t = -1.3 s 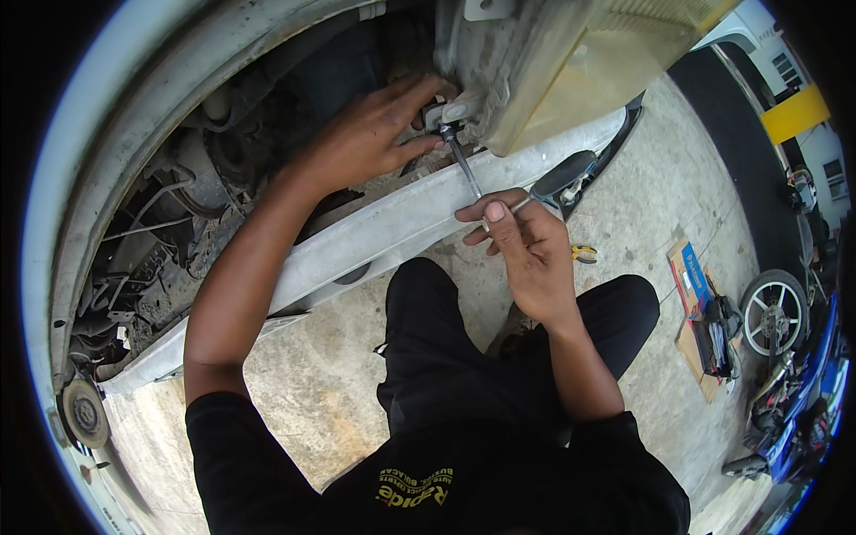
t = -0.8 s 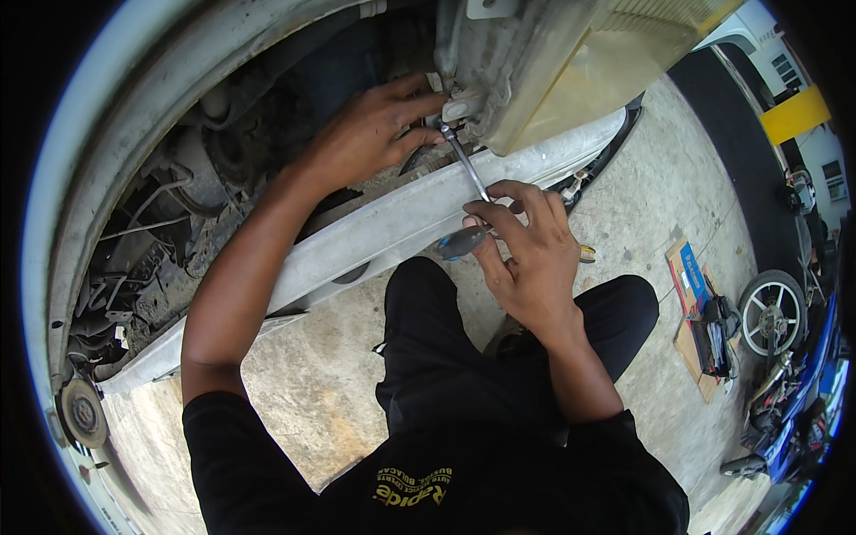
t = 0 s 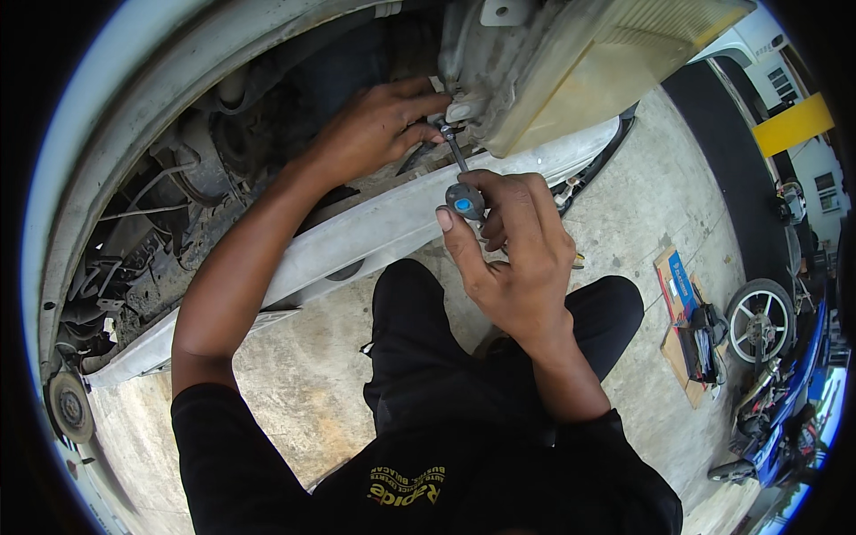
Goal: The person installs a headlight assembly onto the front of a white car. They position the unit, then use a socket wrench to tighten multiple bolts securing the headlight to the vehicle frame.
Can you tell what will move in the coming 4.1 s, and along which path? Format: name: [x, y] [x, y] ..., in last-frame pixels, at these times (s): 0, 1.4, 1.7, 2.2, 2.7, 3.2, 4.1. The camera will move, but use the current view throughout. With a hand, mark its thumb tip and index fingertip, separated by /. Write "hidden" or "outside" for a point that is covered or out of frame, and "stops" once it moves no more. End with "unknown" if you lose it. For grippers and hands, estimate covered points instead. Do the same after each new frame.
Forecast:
ratchet socket wrench with extension and blue-grey handle: [464, 194] [461, 184] [482, 205] [488, 221] [468, 195] [492, 214] [474, 188]
right hand: [462, 213]/[469, 184] [450, 218]/[447, 201] [495, 223]/[508, 205] [480, 224]/[522, 202] [507, 221]/[511, 213] [456, 228]/[490, 218] [477, 218]/[499, 216]

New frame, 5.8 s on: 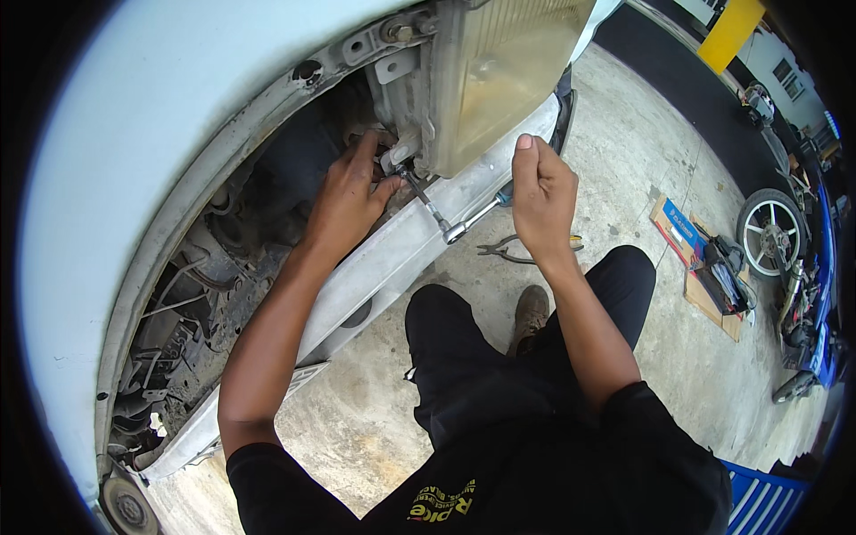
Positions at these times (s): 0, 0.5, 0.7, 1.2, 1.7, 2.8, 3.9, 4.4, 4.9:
ratchet socket wrench with extension and blue-grey handle: [457, 230] [467, 236] [458, 228] [466, 232] [458, 218] [460, 234] [456, 231] [402, 168] [466, 229]
left hand: [396, 180]/[385, 147] [407, 183]/[391, 140] [405, 184]/[393, 140] [407, 183]/[393, 142] [405, 184]/[394, 142] [408, 187]/[385, 136] [410, 190]/[413, 207] [402, 175]/[416, 187] [413, 175]/[419, 196]
right hand: [509, 149]/[506, 187] [531, 156]/[513, 184] [484, 132]/[490, 168] [540, 142]/[516, 173] [447, 152]/[471, 158] [545, 154]/[513, 178] [486, 154]/[484, 172] [378, 201]/[423, 192] [551, 139]/[516, 165]

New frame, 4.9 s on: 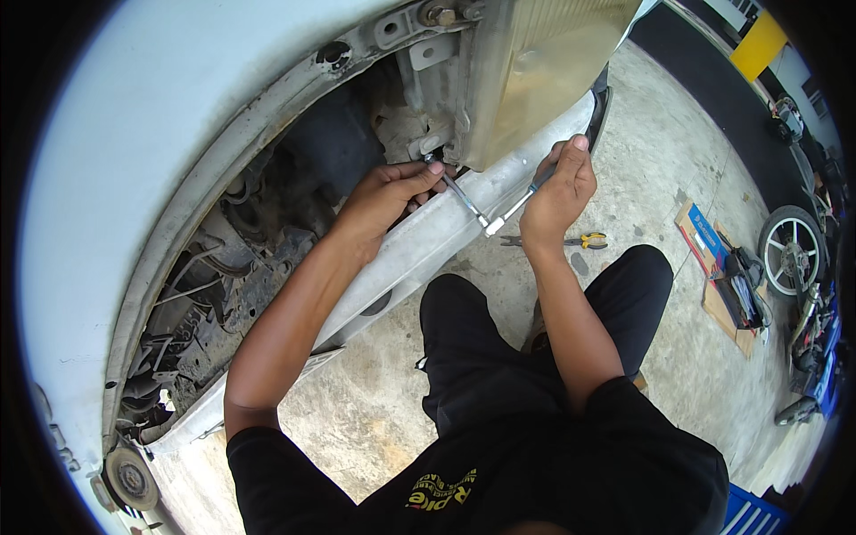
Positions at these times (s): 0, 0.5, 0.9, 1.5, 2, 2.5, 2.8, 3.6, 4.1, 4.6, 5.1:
ratchet socket wrench with extension and blue-grey handle: [494, 225] [451, 178] [490, 226] [458, 211] [484, 229] [494, 230] [490, 227] [483, 239] [490, 228] [483, 239] [485, 229]
right hand: [587, 138]/[549, 161] [481, 221]/[495, 203] [513, 202]/[534, 191] [509, 225]/[506, 212] [505, 236]/[515, 208] [492, 231]/[513, 221] [460, 241]/[482, 227] [480, 240]/[516, 206] [504, 232]/[512, 201] [493, 223]/[515, 206] [521, 229]/[522, 210]

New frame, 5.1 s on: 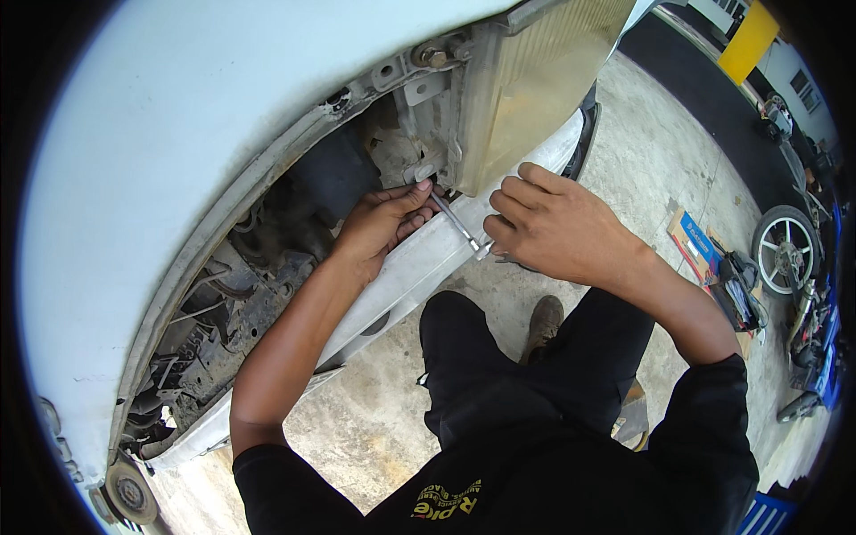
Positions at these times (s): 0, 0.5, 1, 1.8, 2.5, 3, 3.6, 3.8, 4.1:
ratchet socket wrench with extension and blue-grey handle: [479, 250] [483, 251] [482, 251] [486, 247] [486, 252] [472, 252] [491, 255] [669, 196] [661, 58]
left hand: [429, 181]/[437, 192] [428, 188]/[436, 197] [425, 188]/[432, 197] [426, 185]/[438, 190] [428, 188]/[439, 195] [417, 185]/[426, 194] [384, 193]/[391, 209] [389, 210]/[391, 211] [393, 216]/[378, 219]
right hand: [514, 249]/[515, 231] [496, 257]/[516, 225] [484, 268]/[516, 229] [516, 224]/[517, 220] [514, 222]/[524, 219] [469, 271]/[496, 232] [501, 263]/[520, 264] [660, 181]/[660, 190] [656, 50]/[660, 59]

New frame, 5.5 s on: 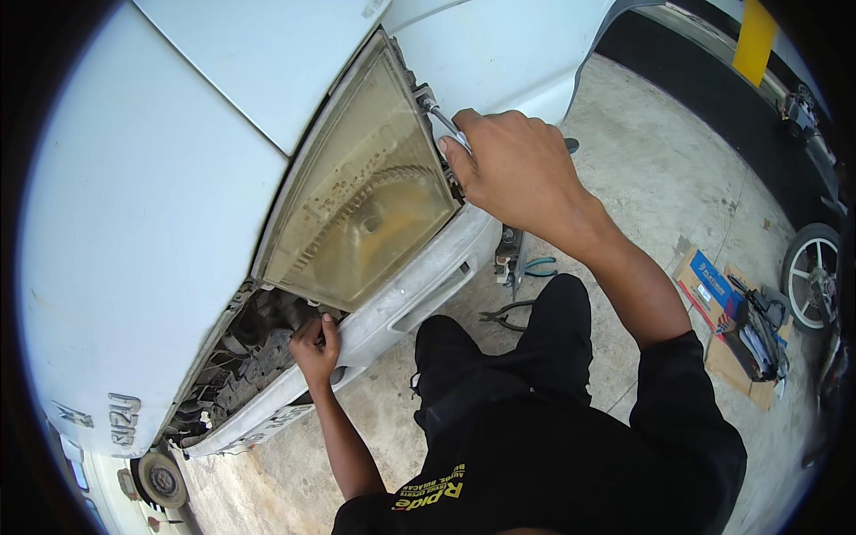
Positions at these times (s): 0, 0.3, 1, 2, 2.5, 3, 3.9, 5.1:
ratchet socket wrench with extension and blue-grey handle: [455, 132] [483, 145] [498, 131] [542, 116] [530, 116] [541, 125] [545, 118] [495, 154]
left hand: [325, 317]/[326, 328] [417, 302]/[429, 284] [446, 111]/[472, 99] [436, 116]/[460, 100] [437, 120]/[448, 100] [433, 118]/[443, 95] [438, 119]/[451, 105] [434, 110]/[455, 91]
right hand: [440, 150]/[469, 145] [460, 102]/[446, 126] [437, 106]/[453, 104] [464, 136]/[457, 127] [463, 147]/[458, 131] [456, 132]/[447, 125] [471, 155]/[458, 131] [524, 170]/[533, 154]

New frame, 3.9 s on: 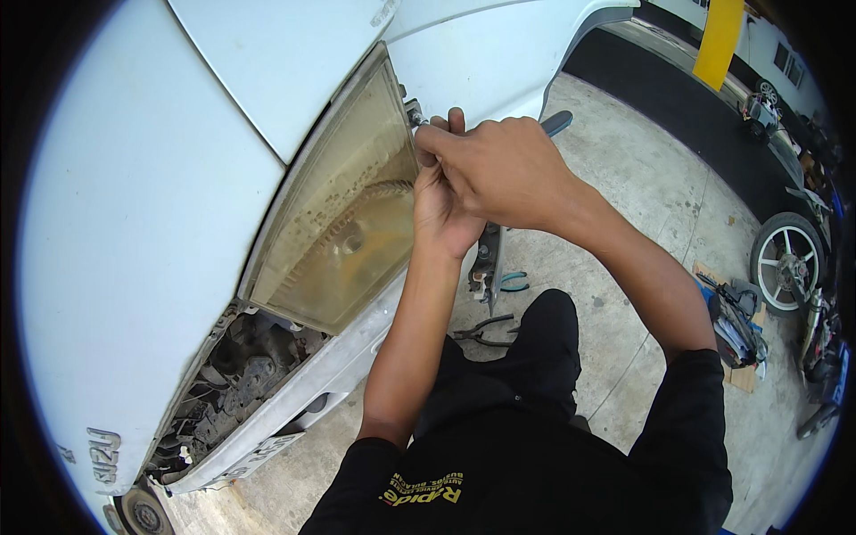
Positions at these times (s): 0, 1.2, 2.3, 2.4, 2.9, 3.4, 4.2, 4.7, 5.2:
ratchet socket wrench with extension and blue-grey handle: [528, 134] [480, 169] [485, 179] [489, 173] [480, 168] [474, 154] [473, 161] [470, 164] [483, 167]
left hand: [424, 136]/[437, 122] [425, 125]/[444, 108] [442, 140]/[458, 138] [442, 138]/[459, 135] [436, 141]/[459, 136] [432, 134]/[462, 129] [406, 129]/[402, 96] [408, 126]/[416, 101] [418, 134]/[424, 116]
right hand: [457, 171]/[444, 148] [507, 185]/[515, 169] [518, 113]/[507, 94] [519, 110]/[511, 90] [473, 160]/[486, 189] [491, 175]/[482, 143] [465, 168]/[473, 176] [493, 170]/[486, 152] [477, 179]/[488, 156]

